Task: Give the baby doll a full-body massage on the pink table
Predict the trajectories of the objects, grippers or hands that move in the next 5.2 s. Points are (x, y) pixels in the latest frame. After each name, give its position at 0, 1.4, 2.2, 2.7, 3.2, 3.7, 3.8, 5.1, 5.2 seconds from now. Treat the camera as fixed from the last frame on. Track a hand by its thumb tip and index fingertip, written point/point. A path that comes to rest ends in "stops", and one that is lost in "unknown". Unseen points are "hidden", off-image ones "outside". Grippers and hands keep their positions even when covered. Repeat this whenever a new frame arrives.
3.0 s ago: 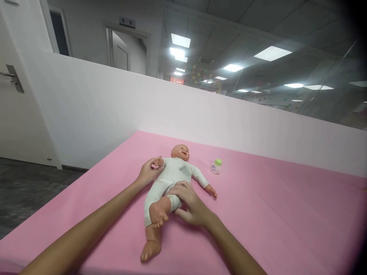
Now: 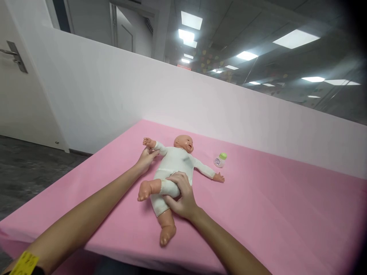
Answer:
left hand: (161, 151)/(159, 146) (164, 154)/(161, 147) (169, 156)/(167, 148) (169, 155)/(168, 150) (166, 157)/(168, 150) (167, 152)/(167, 149) (168, 154)/(169, 149) (169, 154)/(170, 148) (169, 156)/(170, 151)
right hand: (169, 194)/(168, 182) (180, 194)/(172, 184) (189, 174)/(185, 166) (188, 175)/(179, 162) (186, 171)/(178, 158) (186, 174)/(176, 164) (185, 174)/(176, 164) (179, 178)/(173, 168) (180, 178)/(175, 166)

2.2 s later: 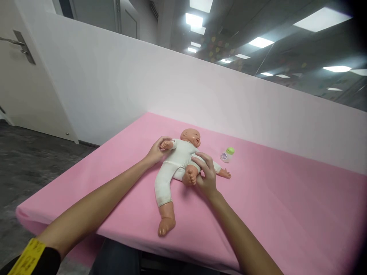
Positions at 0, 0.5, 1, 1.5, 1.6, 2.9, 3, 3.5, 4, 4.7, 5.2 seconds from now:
left hand: (175, 148)/(173, 140) (175, 148)/(174, 143) (172, 150)/(173, 143) (173, 145)/(173, 141) (174, 147)/(175, 141) (175, 146)/(176, 141) (175, 148)/(176, 144) (173, 147)/(175, 141) (174, 152)/(177, 147) stops
right hand: (196, 167)/(192, 159) (194, 168)/(185, 155) (192, 164)/(185, 151) (192, 168)/(182, 157) (192, 168)/(183, 157) (185, 171)/(180, 160) (186, 171)/(181, 159) (188, 171)/(183, 157) (190, 168)/(187, 155) (191, 169)/(189, 156) (189, 172)/(186, 160)

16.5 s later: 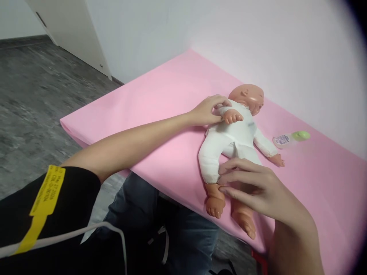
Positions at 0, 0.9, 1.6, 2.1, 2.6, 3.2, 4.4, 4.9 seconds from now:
baby doll in white onesie: (234, 137) (233, 132) (238, 129) (236, 128) (223, 126) (222, 126) (219, 126) (218, 127)
left hand: (225, 119)/(231, 111) (230, 112)/(231, 100) (226, 133)/(223, 83) (224, 121)/(227, 99) (216, 93)/(205, 79) (197, 79)/(191, 78) (189, 89)/(187, 80) (191, 89)/(188, 81)
right hand: (227, 187)/(219, 187) (250, 154)/(255, 134) (249, 170)/(255, 129) (245, 172)/(243, 140) (254, 137)/(248, 145) (260, 138)/(254, 146) (257, 141)/(253, 148) (256, 141)/(253, 150)

